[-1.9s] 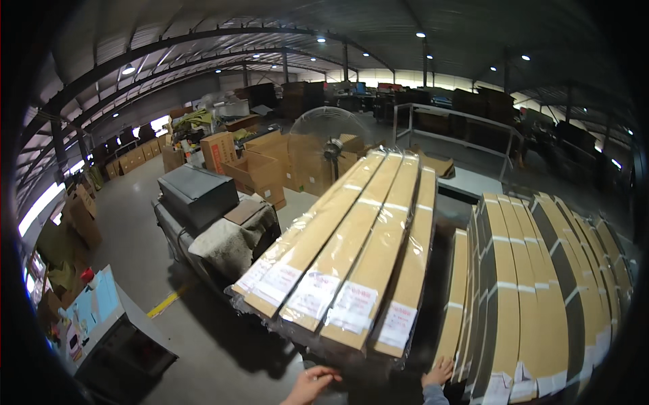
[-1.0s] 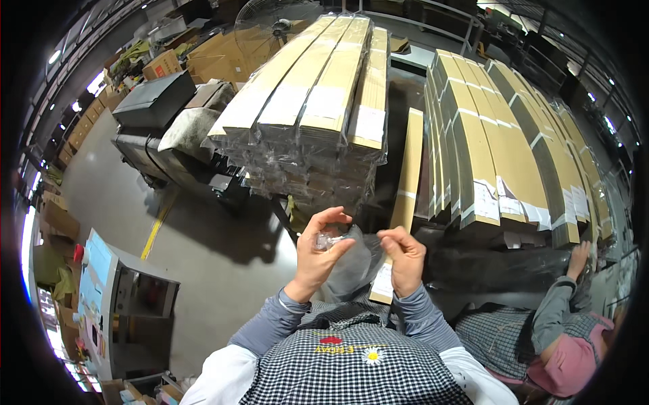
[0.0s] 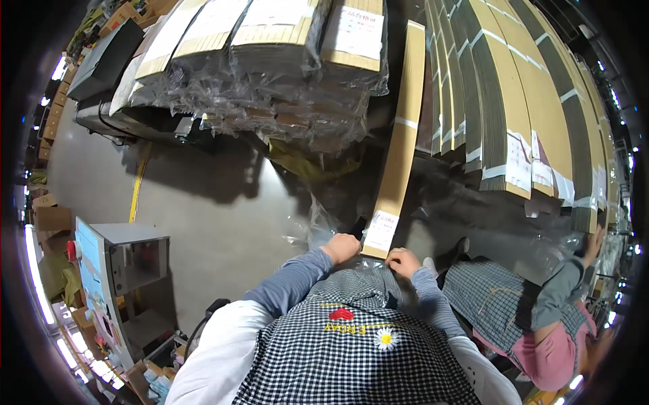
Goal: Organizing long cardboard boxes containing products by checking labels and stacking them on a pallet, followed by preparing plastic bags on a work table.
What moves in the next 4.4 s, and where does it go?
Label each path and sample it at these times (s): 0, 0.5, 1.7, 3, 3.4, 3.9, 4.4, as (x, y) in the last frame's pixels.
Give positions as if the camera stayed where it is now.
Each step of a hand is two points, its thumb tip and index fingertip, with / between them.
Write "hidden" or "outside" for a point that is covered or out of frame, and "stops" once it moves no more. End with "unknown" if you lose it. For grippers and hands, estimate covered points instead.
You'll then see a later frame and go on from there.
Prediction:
long labeled cardboard bundle: (402, 147) (422, 119) (428, 76) (345, 273) (463, 6) outside outside
bunch of clear plastic bags: (319, 228) hidden hidden (295, 324) (214, 373) (166, 181) (177, 150)
clear plastic sleeve: (371, 263) (379, 234) (381, 196) (357, 230) outside outside outside
left hand: (351, 255)/(353, 253) (362, 219)/(365, 211) (362, 160)/(363, 158) (214, 287)/(247, 296) (61, 260)/(55, 174) (98, 167)/(101, 161) (130, 94)/(135, 91)
right hand: (392, 261)/(388, 258) (402, 218)/(400, 218) (399, 169)/(396, 170) (347, 245)/(370, 209) (359, 215)/(377, 186) outside outside

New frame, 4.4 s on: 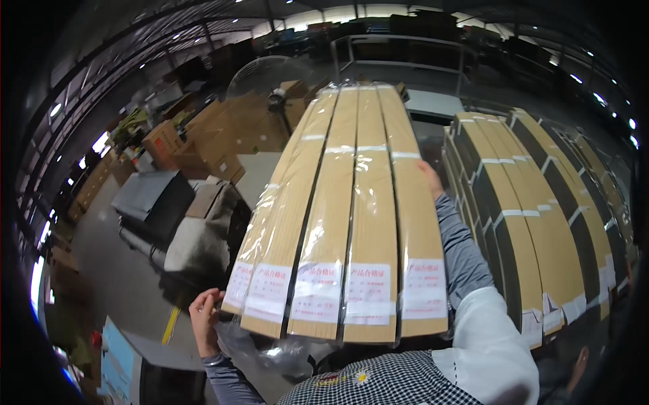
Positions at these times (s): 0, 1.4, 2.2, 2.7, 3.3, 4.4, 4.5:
left hand: (211, 297)/(214, 292) (412, 382)/(417, 376) unknown
right hand: (414, 165)/(400, 168) outside outside unknown

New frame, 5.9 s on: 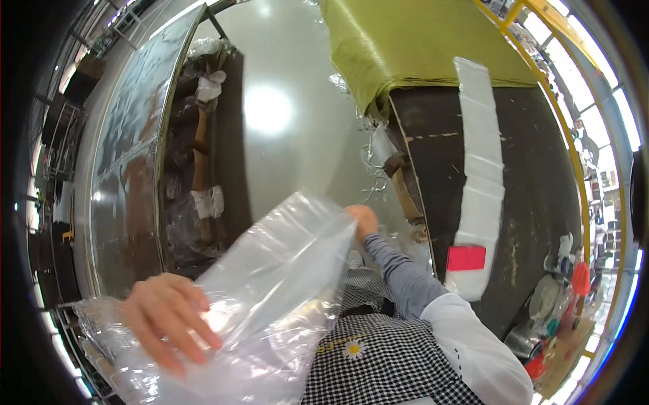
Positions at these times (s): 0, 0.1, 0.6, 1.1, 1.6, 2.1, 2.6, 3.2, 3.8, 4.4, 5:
bunch of clear plastic bags: (269, 299) (276, 280) (294, 202) (365, 193) (412, 162) (417, 181) (424, 203) (382, 172) stops
left hand: (161, 361)/(172, 372) (187, 308)/(196, 313) (246, 138)/(252, 138) (312, 190)/(317, 191) (386, 178)/(390, 178) (366, 188)/(369, 170) (255, 227)/(257, 222) (272, 222)/(274, 224) (454, 132)/(493, 178) unknown
right hand: (347, 218)/(345, 214) (360, 206)/(359, 203) (372, 223)/(377, 222) (424, 199)/(426, 200) (437, 194)/(452, 191) (398, 194)/(400, 183) (415, 241)/(426, 239) (370, 195)/(377, 187) (384, 256)/(385, 253) (294, 307)/(296, 309) (372, 338)/(377, 340)

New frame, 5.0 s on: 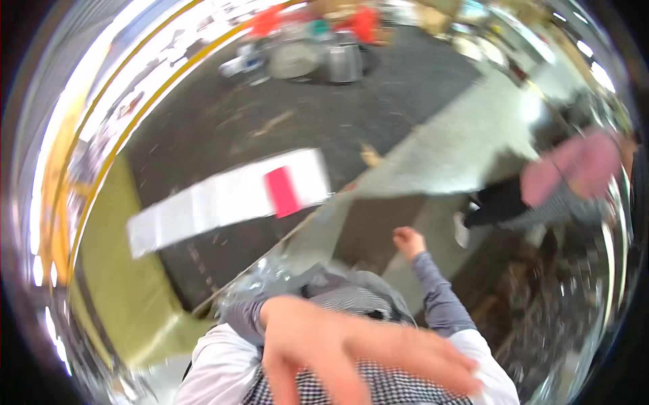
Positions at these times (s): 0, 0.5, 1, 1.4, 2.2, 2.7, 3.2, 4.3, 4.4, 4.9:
bunch of clear plastic bags: (228, 199) (228, 199) (226, 217) (230, 215) (229, 217) (225, 214) (235, 195) (575, 246) (569, 213) (521, 95)
red phone: (282, 191) (273, 197) (296, 213) (342, 205) (345, 190) (295, 172) (282, 179) (368, 157) (368, 157) hidden
left hand: outside (229, 179)/(229, 173) (286, 181)/(284, 167) (290, 177)/(291, 171) (289, 181)/(293, 179) (259, 206)/(260, 195) (151, 132)/(150, 124) (612, 223)/(619, 212) (594, 186)/(599, 175) (519, 60)/(519, 60)
right hand: (396, 238)/(396, 231) (268, 209)/(276, 178) (299, 235)/(300, 198) (337, 220)/(356, 187) (339, 202)/(359, 176) (301, 196)/(300, 162) (288, 214)/(282, 177) (578, 234)/(586, 251) (579, 211)/(588, 231) (542, 90)/(539, 92)

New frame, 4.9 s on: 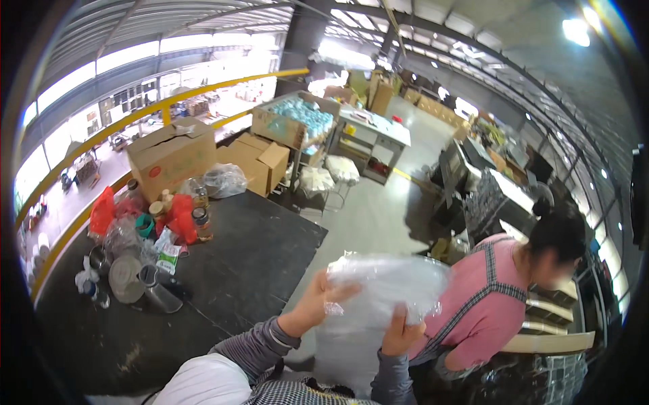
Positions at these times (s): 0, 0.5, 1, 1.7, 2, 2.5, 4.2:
long labeled cardboard bundle: hidden hidden hidden (522, 215) (522, 215) (524, 223) (514, 200)
bunch of clear plastic bags: (373, 309) (387, 243) (402, 196) (444, 182) (465, 188) (478, 188) (477, 190)
left hand: (358, 290)/(361, 279) (378, 220)/(382, 221) (415, 171)/(411, 170) (451, 171)/(454, 173) (470, 175)/(474, 181) (486, 182)/(487, 185) (486, 191)/(483, 196)
right hand: (401, 305)/(397, 306) (420, 234)/(413, 240) (402, 196)/(399, 196) (460, 208)/(459, 209) (492, 227)/(494, 227) (495, 227)/(504, 232) (490, 201)/(484, 202)

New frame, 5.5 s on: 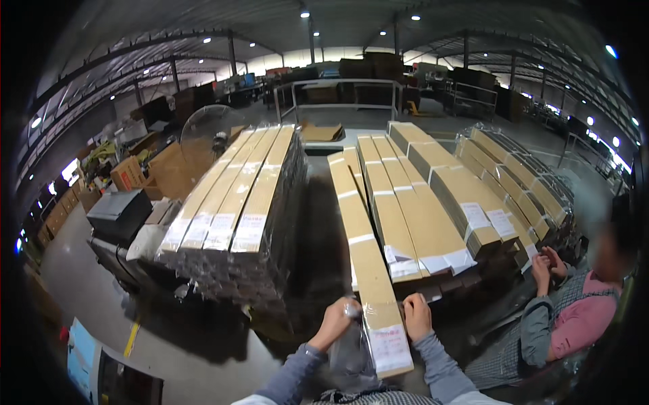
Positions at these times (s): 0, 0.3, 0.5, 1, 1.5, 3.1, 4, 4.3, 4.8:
long labeled cardboard bundle: (365, 253) (360, 250) (365, 238) (358, 262) hidden (305, 234) stops
long labeled cardboard bundle: (387, 208) (387, 208) (387, 208) (387, 208) (387, 208) (387, 208) (389, 214) (393, 235) (389, 243)
bunch of clear plastic bags: (351, 349) (361, 359) (362, 358) (341, 351) (319, 376) (220, 318) (271, 372) (305, 368) (388, 344)
clear plastic sleeve: (383, 334) (392, 348) (390, 359) (363, 361) (357, 353) (305, 234) stops
left hand: (358, 308)/(360, 310) (361, 315)/(365, 325) (365, 326)/(365, 335) (348, 347)/(343, 333) (336, 370)/(337, 357) (208, 303)/(213, 303) (246, 336)/(248, 327) (270, 324)/(279, 317) (386, 319)/(382, 311)
right hand: (411, 302)/(411, 304) (407, 313)/(409, 327) (403, 328)/(405, 337) (379, 328)/(372, 328) (370, 334)/(370, 330) (304, 288)/(311, 277) (396, 272)/(404, 254) (407, 305)/(411, 286) (420, 315)/(420, 312)

